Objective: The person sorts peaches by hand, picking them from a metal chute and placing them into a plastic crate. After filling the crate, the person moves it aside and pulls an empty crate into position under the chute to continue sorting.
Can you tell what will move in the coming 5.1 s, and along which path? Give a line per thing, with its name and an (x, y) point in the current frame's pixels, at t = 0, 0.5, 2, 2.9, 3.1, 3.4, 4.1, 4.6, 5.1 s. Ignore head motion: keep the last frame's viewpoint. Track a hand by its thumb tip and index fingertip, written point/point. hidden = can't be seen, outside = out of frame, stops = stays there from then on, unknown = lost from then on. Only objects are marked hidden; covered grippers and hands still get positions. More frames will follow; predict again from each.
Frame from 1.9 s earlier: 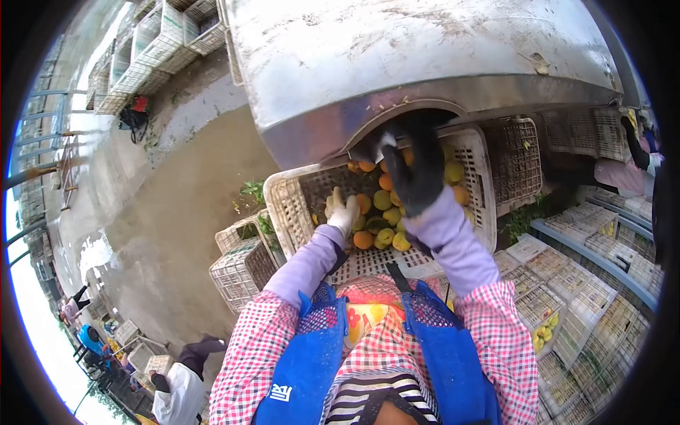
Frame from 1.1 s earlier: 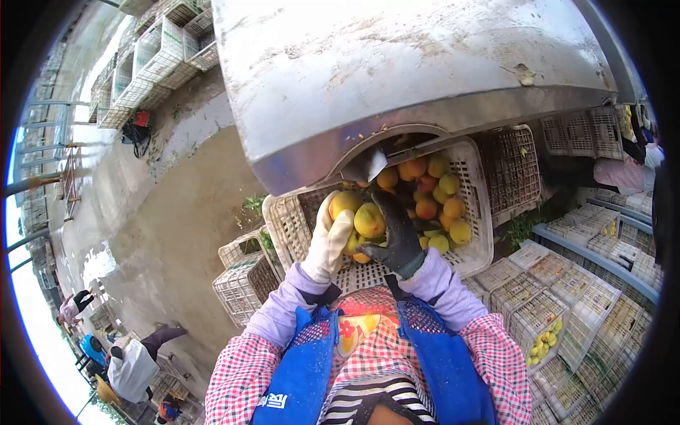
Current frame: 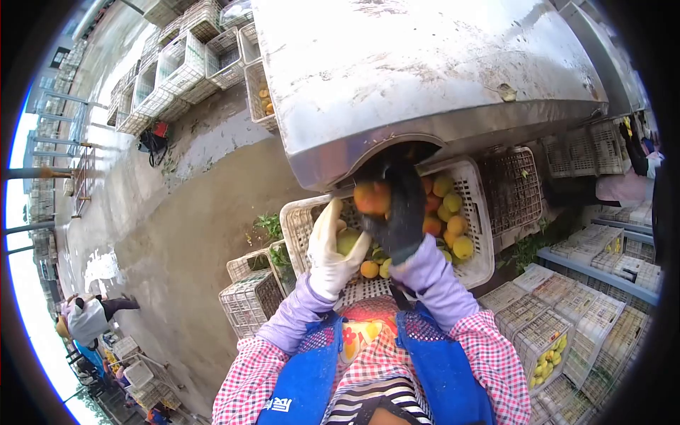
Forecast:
yellow-orange peach: hidden hidden hidden (333, 234) (333, 232) (353, 232) hidden hidden hidden
yellow-green peach: hidden hidden hidden (345, 267) (343, 265) (339, 254) (341, 244) (363, 232) hidden
left hand: (355, 233)/(332, 200) (324, 220)/(317, 196) (370, 226)/(366, 218) (343, 255)/(330, 211) (343, 255)/(325, 210) (358, 243)/(336, 207) (324, 225)/(326, 203) (368, 239)/(340, 200) (350, 233)/(342, 218)
right hand: (358, 210)/(386, 170) (349, 211)/(369, 160) (375, 216)/(379, 204) (359, 178)/(381, 148) (351, 166)/(372, 135) (349, 258)/(367, 202) (355, 174)/(376, 138) (348, 255)/(374, 208) (359, 170)/(367, 154)

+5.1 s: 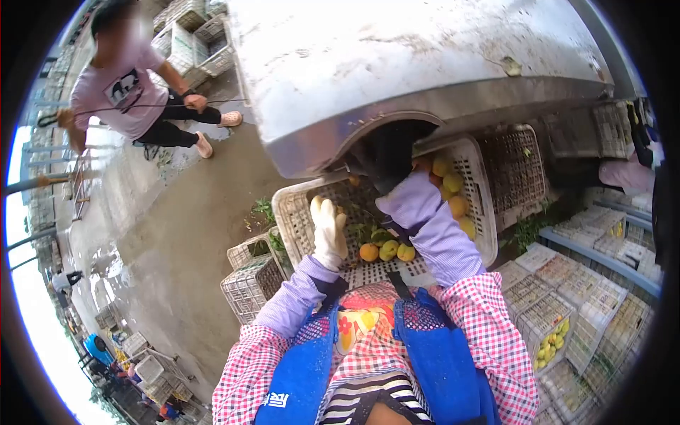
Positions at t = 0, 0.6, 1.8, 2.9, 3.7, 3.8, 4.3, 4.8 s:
yellow-green peach: hidden hidden (407, 211) (363, 146) hidden hidden hidden hidden
yellow-orange peach: hidden hidden (376, 233) (343, 239) hidden hidden hidden hidden
left hand: (345, 217)/(337, 202) (363, 214)/(366, 215) (387, 209)/(402, 208) (324, 195)/(364, 195) (303, 203)/(318, 185) (309, 200)/(318, 188) (363, 200)/(357, 192) (345, 213)/(338, 201)
right hand: (350, 152)/(358, 134) (416, 210)/(422, 196) (403, 234)/(407, 185) (343, 160)/(364, 129) (347, 152)/(363, 125) (351, 148)/(361, 123) (399, 203)/(399, 190) (367, 213)/(370, 190)

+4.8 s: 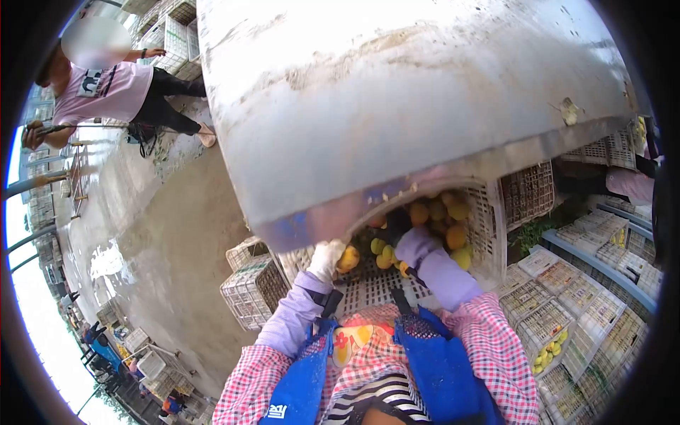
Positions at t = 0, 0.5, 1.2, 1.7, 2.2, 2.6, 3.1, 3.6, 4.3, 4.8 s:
yellow peach: hidden (334, 256) (360, 275) hidden hidden hidden hidden hidden hidden hidden
yellow-orange peach: (346, 258) (348, 304) (350, 329) (339, 299) (353, 293) (375, 191) hidden hidden hidden hidden
yellow peach with leaf: hidden hidden hidden hidden hidden hidden hidden hidden (387, 278) (371, 197)
green peach: hidden hidden hidden hidden hidden hidden hidden hidden (353, 257) (329, 255)
orange peach: hidden hidden hidden hidden hidden hidden hidden hidden (367, 308) (349, 294)
left hand: (350, 235)/(342, 219) (348, 281)/(322, 229) (343, 300)/(371, 255) (315, 265)/(345, 233) (318, 255)/(352, 227) (293, 244)/(310, 227) (348, 248)/(325, 238) (345, 250)/(335, 241) (383, 275)/(335, 225) (343, 270)/(316, 228)
right hand: (373, 235)/(377, 208) (369, 235)/(411, 196) (357, 299)/(370, 249) (355, 193)/(373, 156) (351, 315)/(351, 270) (364, 206)/(386, 170) (419, 219)/(418, 209) (396, 228)/(395, 214) (372, 297)/(397, 245) (374, 204)/(391, 186)

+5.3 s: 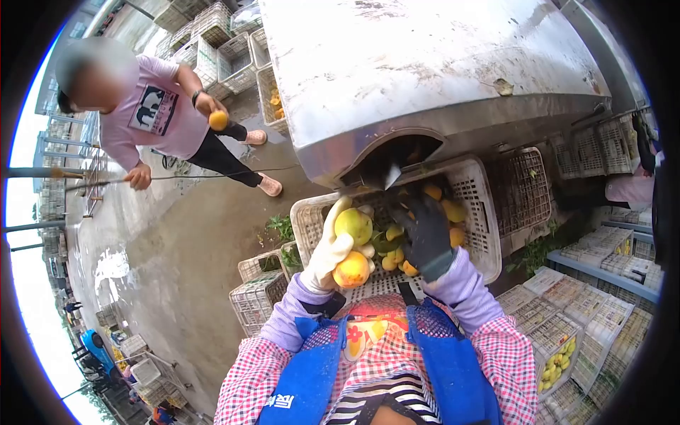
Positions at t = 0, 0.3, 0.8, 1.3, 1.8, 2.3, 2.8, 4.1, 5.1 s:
green peach: (353, 226) (385, 233) (384, 186) hidden hidden hidden hidden hidden hidden
orange peach: (351, 270) (371, 282) (364, 247) (355, 228) (377, 192) hidden hidden hidden hidden
left hand: (346, 237)/(346, 201) (368, 238)/(373, 208) (352, 209)/(363, 189) (333, 201)/(349, 191) (342, 206)/(361, 199) (387, 231)/(371, 214) (390, 244)/(391, 223) (363, 233)/(347, 196) (354, 237)/(344, 230)
right hand: (394, 232)/(394, 201) (376, 264)/(387, 214) (372, 202)/(396, 169) (358, 231)/(370, 181) (363, 206)/(386, 167) (417, 204)/(418, 195) (409, 231)/(416, 215) (361, 237)/(376, 183) (410, 227)/(416, 207)

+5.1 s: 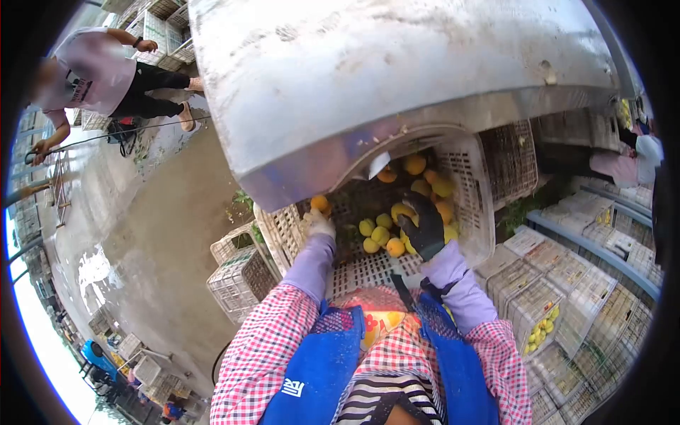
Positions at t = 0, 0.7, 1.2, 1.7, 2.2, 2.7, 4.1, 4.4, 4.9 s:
yellow-orange peach: (404, 214) (379, 223) hidden hidden hidden hidden hidden hidden hidden
yellow-orange peach: hidden hidden hidden hidden hidden (364, 213) (366, 186) hidden hidden
left hand: (329, 217)/(317, 211) (379, 251)/(359, 193) (312, 231)/(305, 204) (381, 231)/(370, 206) (380, 254)/(381, 228) (355, 203)/(388, 201) (321, 205)/(338, 187) (320, 216)/(324, 206) (424, 174)/(426, 156)
right hand: (397, 215)/(404, 191) (376, 256)/(396, 212) (346, 154)/(361, 130) (424, 184)/(426, 173) (387, 205)/(386, 191) (389, 244)/(392, 196) (349, 196)/(382, 167) (362, 156)/(390, 135) (426, 179)/(428, 173)

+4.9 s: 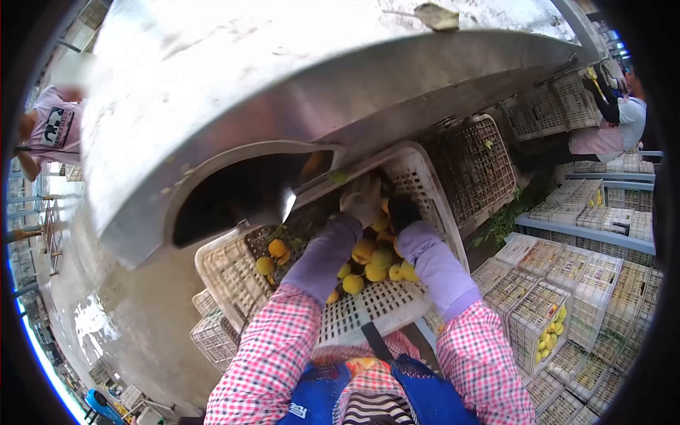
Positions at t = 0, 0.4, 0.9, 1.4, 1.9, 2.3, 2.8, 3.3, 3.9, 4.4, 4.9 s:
yellow-green peach: hidden (355, 263) (304, 293) (250, 194) hidden hidden hidden hidden hidden hidden hidden
large yellow peach with small leaf: hidden (310, 276) (304, 347) (262, 324) (255, 313) (247, 310) (251, 171) hidden hidden hidden hidden
yellow peach: hidden hidden hidden hidden hidden hidden hidden hidden (340, 235) (288, 285) hidden
green peach: hidden hidden hidden hidden hidden hidden hidden hidden hidden (254, 304) (236, 305)
yellow-orange peach: hidden hidden hidden hidden hidden hidden hidden hidden hidden (273, 343) (254, 351)
left hand: (377, 204)/(376, 183) (319, 261)/(323, 250) (279, 308)/(304, 278) (218, 291)/(251, 265) (210, 305)/(224, 258) (207, 315)/(225, 276) (248, 278)/(247, 264) (324, 282)/(300, 264) (336, 275)/(334, 257) (247, 317)/(239, 274) (219, 330)/(230, 272)
right hand: (383, 208)/(386, 201) (355, 273)/(348, 241) (297, 330)/(324, 267) (244, 218)/(254, 169) (248, 342)/(262, 275) (255, 340)/(281, 280) (232, 200)/(255, 149) (354, 245)/(349, 230) (339, 254)/(335, 219) (274, 304)/(297, 250) (248, 286)/(261, 226)

